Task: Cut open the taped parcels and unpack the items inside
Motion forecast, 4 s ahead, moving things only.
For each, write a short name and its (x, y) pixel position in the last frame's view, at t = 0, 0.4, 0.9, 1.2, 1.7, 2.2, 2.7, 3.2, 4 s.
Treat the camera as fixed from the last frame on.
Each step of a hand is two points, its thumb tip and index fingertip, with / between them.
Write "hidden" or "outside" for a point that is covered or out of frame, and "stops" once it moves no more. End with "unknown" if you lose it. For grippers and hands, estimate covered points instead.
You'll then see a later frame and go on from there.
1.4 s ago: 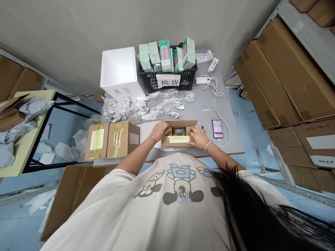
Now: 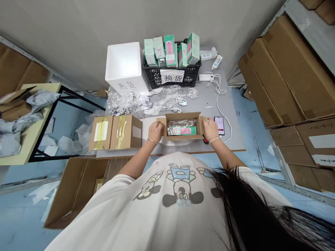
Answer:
long brown cardboard shipping box: (183, 128) (180, 128) (183, 130) (183, 130) (182, 128) (181, 127) (177, 103) (178, 106) (178, 106)
green and pink product box: (185, 130) (183, 130) (183, 130) (183, 130) (180, 127) (180, 125) (200, 119) (181, 134) (185, 134)
clear bubble wrap: (179, 126) (179, 126) (179, 126) (179, 126) (179, 126) (179, 126) (178, 100) (178, 106) (178, 106)
left hand: (160, 130)/(163, 124) (177, 139)/(178, 136) (181, 136)/(179, 127) (180, 135)/(179, 126) (168, 143)/(172, 137) (167, 135)/(170, 136) (165, 115)/(169, 114) (159, 127)/(159, 116) (186, 140)/(187, 129)

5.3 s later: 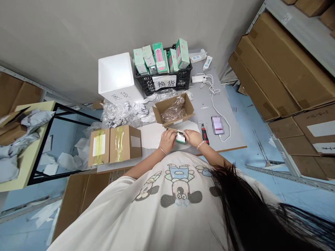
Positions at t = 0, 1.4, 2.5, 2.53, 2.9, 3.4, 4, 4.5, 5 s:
light green bottle: hidden hidden (200, 122) (200, 122) (194, 126) (186, 137) (180, 140) (179, 138) hidden
left hand: (176, 140)/(177, 135) (186, 148)/(181, 137) (184, 147)/(180, 137) (184, 148)/(180, 137) (183, 148)/(181, 134) (183, 149)/(182, 134) (183, 149)/(182, 134) (181, 146)/(172, 131) (177, 141)/(174, 135)
right hand: (184, 134)/(184, 134) (183, 142)/(178, 133) (216, 119)/(213, 120) (216, 120)/(213, 120) (206, 130)/(209, 117) (191, 143)/(190, 132) (178, 143)/(178, 136) (188, 138)/(184, 131) (186, 139)/(184, 132)

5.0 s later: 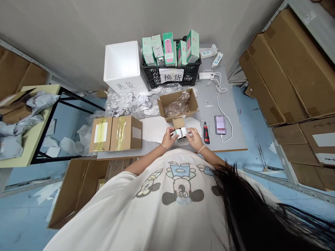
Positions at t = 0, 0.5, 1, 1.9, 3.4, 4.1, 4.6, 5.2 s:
long brown cardboard shipping box: (178, 105) (178, 105) (178, 105) (178, 105) (178, 105) (177, 105) (176, 130) (180, 138)
green and pink product box: (180, 132) (181, 133) (180, 134) (171, 132) (134, 70) stops
left hand: (178, 136)/(175, 130) (178, 140)/(179, 136) (181, 141)/(179, 139) (169, 134)/(160, 122) (142, 68)/(138, 71) (166, 109)/(163, 110) (165, 147)/(165, 139) (161, 123)/(162, 127)
right hand: (187, 136)/(186, 129) (186, 139)/(182, 134) (184, 140)/(181, 137) (178, 143)/(176, 132) (199, 109)/(200, 109) (192, 103)/(194, 104) (197, 142)/(194, 141) (193, 126)/(193, 126)

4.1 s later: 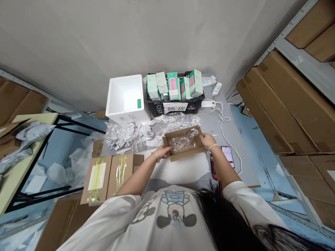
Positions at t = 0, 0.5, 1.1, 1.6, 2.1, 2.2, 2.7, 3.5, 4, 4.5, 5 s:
long brown cardboard shipping box: (184, 143) (184, 170) (188, 180) (190, 183) (186, 176) (186, 165) (185, 166) stops
clear bubble wrap: (184, 142) hidden hidden hidden hidden (205, 249) stops
left hand: (172, 146)/(168, 145) (171, 190)/(171, 178) (166, 159)/(167, 163) (171, 158)/(169, 159) (169, 157)/(168, 155) (168, 157)/(165, 155) (173, 161)/(165, 162) (173, 161)/(161, 151) (181, 157)/(182, 150) (177, 154)/(178, 151) (172, 144)/(171, 144)
right hand: (199, 137)/(200, 138) (207, 182)/(203, 180) (202, 163)/(200, 160) (198, 159)/(202, 155) unknown

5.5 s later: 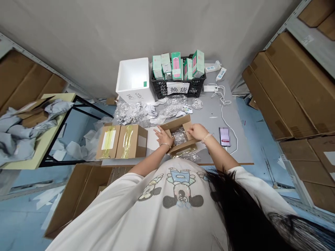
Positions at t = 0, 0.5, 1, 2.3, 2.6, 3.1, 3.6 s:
long brown cardboard shipping box: (179, 135) (179, 134) (173, 137) (144, 156) (129, 178) (108, 178) (94, 158)
clear bubble wrap: (186, 151) (186, 151) (186, 151) (186, 151) (173, 127) (105, 127) hidden
left hand: (174, 136)/(158, 126) (163, 136)/(163, 134) (161, 140)/(165, 139) (125, 169)/(124, 161) (107, 205)/(104, 197) (71, 225)/(68, 218) outside/(10, 197)
right hand: (186, 132)/(188, 133) (192, 131)/(192, 127) (188, 154)/(181, 144) (170, 137)/(168, 136) (179, 136)/(177, 129) (138, 122)/(133, 115) (47, 159)/(52, 153)

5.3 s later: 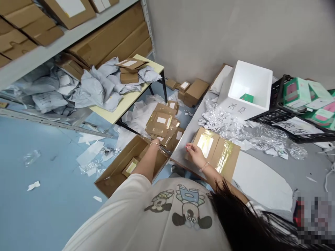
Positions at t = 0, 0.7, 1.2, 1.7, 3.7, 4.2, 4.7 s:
small yellow-taped cardboard parcel: (225, 159) (226, 161) (243, 167) (282, 190) (298, 194) (291, 196) (285, 195)
right hand: (187, 148)/(187, 146) (232, 166)/(227, 164) unknown

